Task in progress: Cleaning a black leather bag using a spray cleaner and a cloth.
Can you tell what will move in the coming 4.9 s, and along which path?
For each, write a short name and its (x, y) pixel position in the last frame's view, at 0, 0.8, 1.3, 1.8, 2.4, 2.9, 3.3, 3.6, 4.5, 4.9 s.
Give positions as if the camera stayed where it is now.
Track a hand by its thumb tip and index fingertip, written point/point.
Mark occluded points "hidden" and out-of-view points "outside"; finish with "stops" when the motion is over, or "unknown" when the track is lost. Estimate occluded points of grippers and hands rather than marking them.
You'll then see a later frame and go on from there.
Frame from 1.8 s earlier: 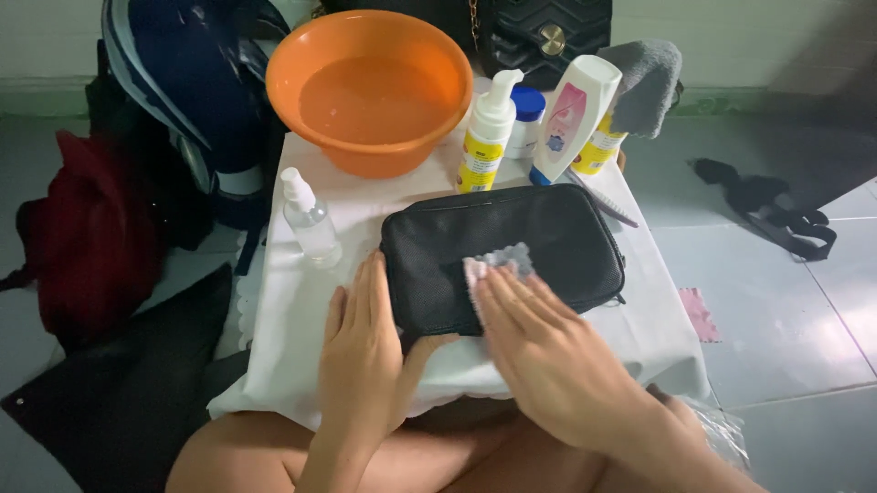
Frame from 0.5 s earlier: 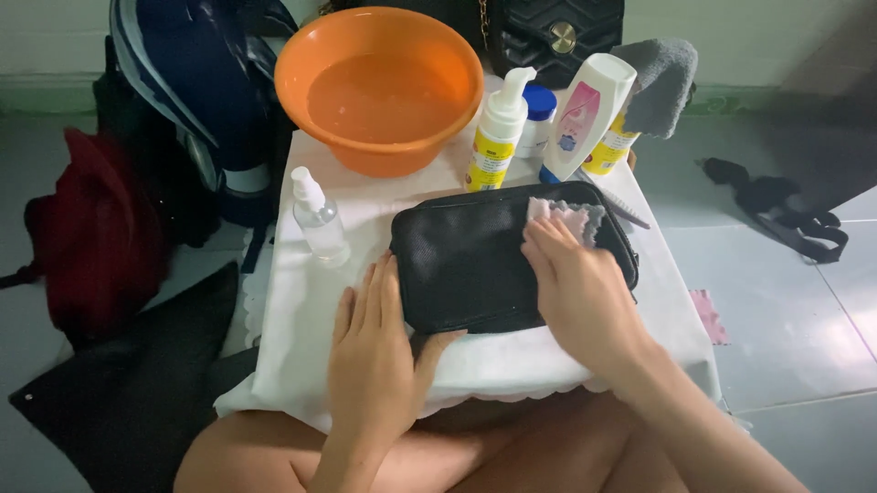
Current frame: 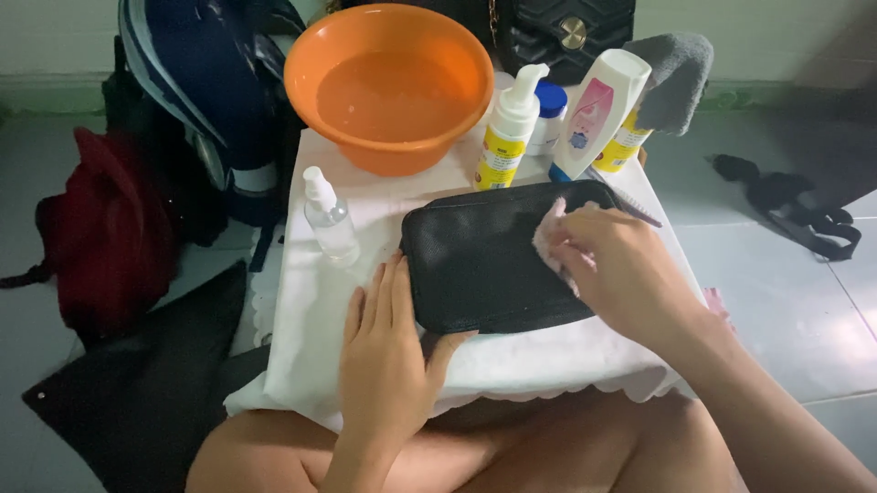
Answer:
small pale pink cleaning cloth: (550, 234) (551, 197) (418, 227) (433, 233) (451, 305) (541, 276) (631, 246) (517, 273) (630, 213) (596, 214)
left hand: (470, 331)/(406, 261) (469, 331)/(404, 262) (471, 330)/(405, 262) (463, 325)/(405, 260) (455, 333)/(408, 262) (463, 334)/(413, 267) (466, 331)/(417, 265) (468, 335)/(417, 268) (474, 330)/(418, 263) (496, 338)/(417, 244)
right hand: (570, 257)/(560, 256) (557, 211)/(546, 208) (437, 235)/(415, 220) (452, 240)/(428, 229) (476, 315)/(445, 310) (563, 302)/(530, 284) (653, 265)/(625, 251) (533, 297)/(509, 282) (646, 233)/(623, 208) (602, 243)/(585, 220)

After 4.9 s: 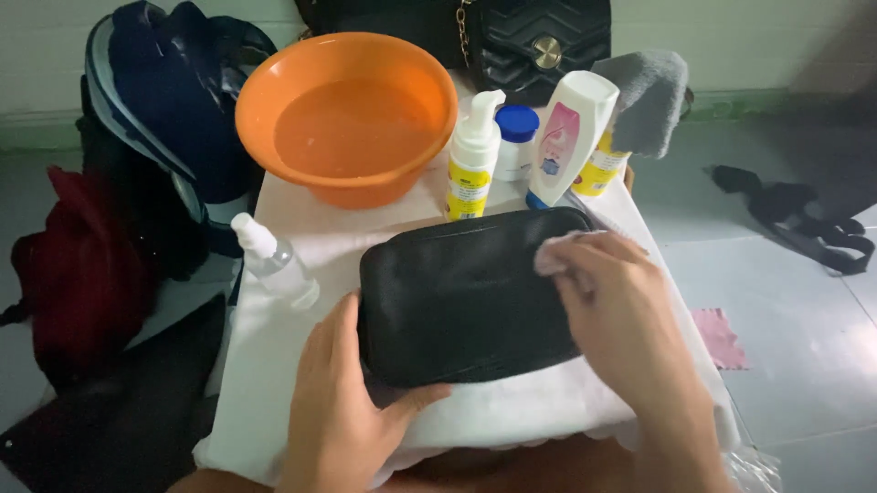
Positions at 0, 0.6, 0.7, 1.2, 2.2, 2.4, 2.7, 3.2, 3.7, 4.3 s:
small pale pink cleaning cloth: (552, 256) (476, 273) (509, 276) (514, 255) (591, 203) (542, 223) (465, 290) (499, 269) (529, 248) (564, 249)
right hand: (560, 287)/(541, 262) (496, 307)/(472, 277) (533, 294)/(513, 265) (523, 288)/(503, 267) (599, 229)/(589, 202) (546, 250)/(530, 227) (496, 307)/(470, 291) (512, 304)/(486, 287) (543, 282)/(522, 266) (586, 289)/(560, 263)

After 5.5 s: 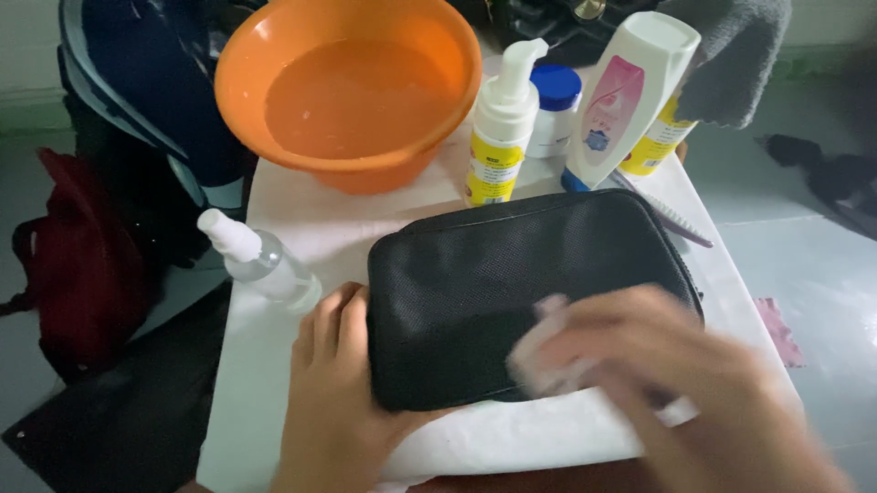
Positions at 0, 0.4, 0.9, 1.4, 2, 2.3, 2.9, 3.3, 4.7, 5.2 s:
small pale pink cleaning cloth: (545, 351) (496, 339) (603, 269) (548, 319) (456, 415) (557, 280) (576, 269) (473, 369) (575, 268) (477, 379)
left hand: (463, 401)/(373, 294) (465, 405)/(374, 292) (466, 408)/(370, 293) (468, 400)/(379, 292) (437, 401)/(373, 292) (454, 409)/(374, 297) (463, 406)/(380, 296) (452, 405)/(370, 297) (463, 407)/(373, 300) (451, 405)/(369, 296)
right hand: (606, 380)/(562, 362) (533, 370)/(497, 357) (624, 310)/(596, 282) (598, 357)/(563, 321) (514, 430)/(471, 404) (571, 327)/(545, 304) (595, 313)/(581, 289) (532, 400)/(501, 372) (602, 315)/(590, 291) (545, 401)/(518, 380)

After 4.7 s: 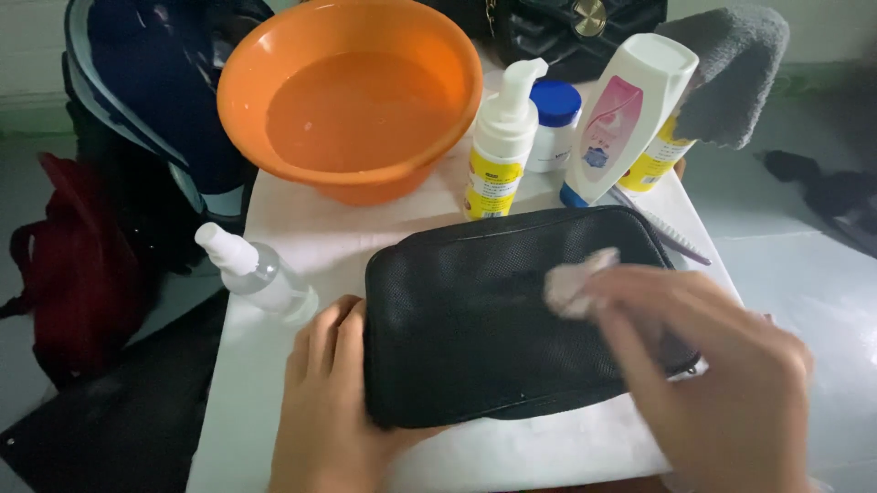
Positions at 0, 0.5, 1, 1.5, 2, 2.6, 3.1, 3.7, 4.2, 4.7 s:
small pale pink cleaning cloth: (575, 285) (476, 396) (541, 318) (568, 303) (609, 292) (572, 306) (566, 315) (571, 311) (558, 348) (516, 379)
right hand: (603, 333)/(591, 309) (544, 420)/(517, 398) (564, 369)/(525, 344) (592, 348)/(560, 297) (621, 352)/(608, 276) (592, 354)/(578, 325) (603, 361)/(586, 324) (608, 356)/(584, 320) (598, 379)/(577, 345) (558, 404)/(534, 378)

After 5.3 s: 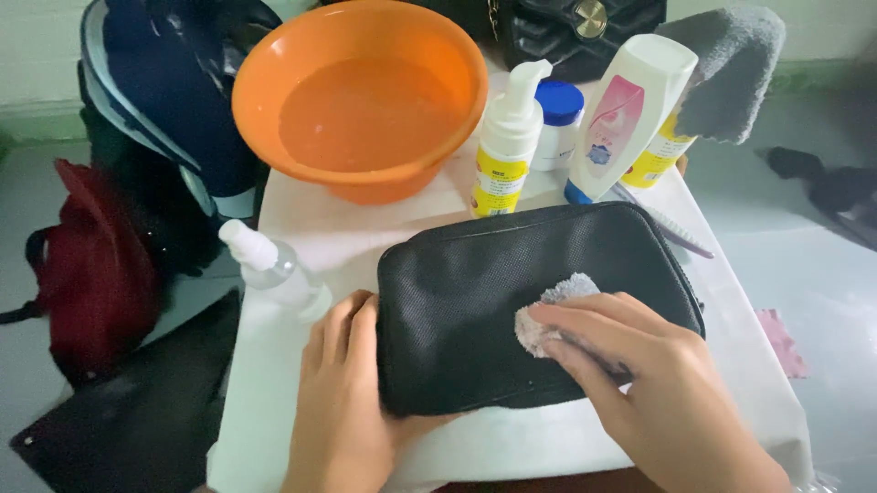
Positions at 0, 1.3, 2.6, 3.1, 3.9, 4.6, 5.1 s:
small pale pink cleaning cloth: (548, 319) (486, 289) (482, 285) outside outside (607, 459) (626, 416)
left hand: (467, 411)/(382, 303) (446, 335)/(392, 281) (396, 357)/(368, 272) outside/(341, 440) outside/(360, 467) outside/(362, 425) outside/(362, 393)
right hand: (562, 359)/(535, 327) (483, 294)/(475, 285) (480, 295)/(475, 283) outside outside outside/(599, 419) (640, 455)/(596, 400)

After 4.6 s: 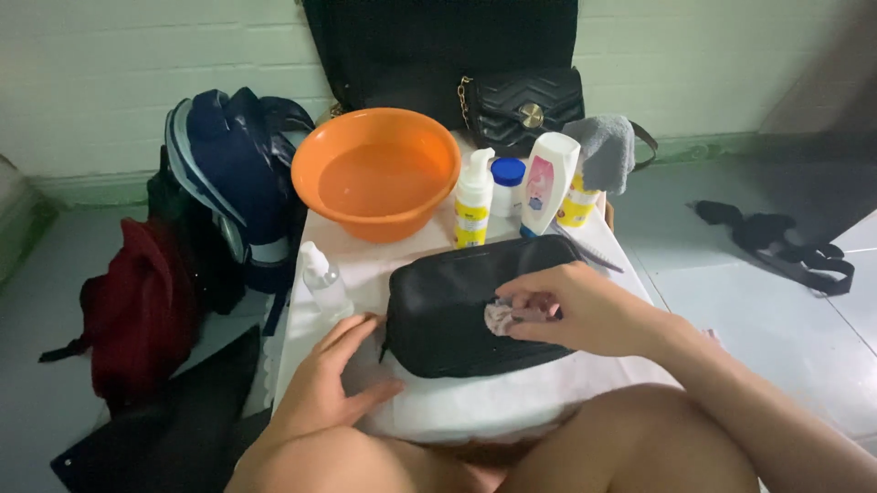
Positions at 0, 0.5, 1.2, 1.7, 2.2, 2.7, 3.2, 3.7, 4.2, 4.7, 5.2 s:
small pale pink cleaning cloth: (504, 316) (516, 303) (547, 219) (442, 281) (418, 254) (428, 242) (444, 292) (534, 290) (530, 287) (497, 300) (487, 256)
left hand: (396, 392)/(387, 322) (390, 358)/(385, 313) (410, 383)/(389, 288) (400, 366)/(391, 284) (398, 364)/(393, 286) (402, 355)/(395, 287) (398, 359)/(394, 287) stops
right hand: (516, 334)/(503, 303) (520, 315)/(505, 300) (551, 238)/(550, 226) (448, 292)/(440, 289) (434, 265)/(416, 258) (447, 259)/(429, 250) (463, 301)/(445, 297) (548, 287)/(532, 302) (549, 281)/(530, 291) (523, 293)/(501, 296) (507, 269)/(489, 264)

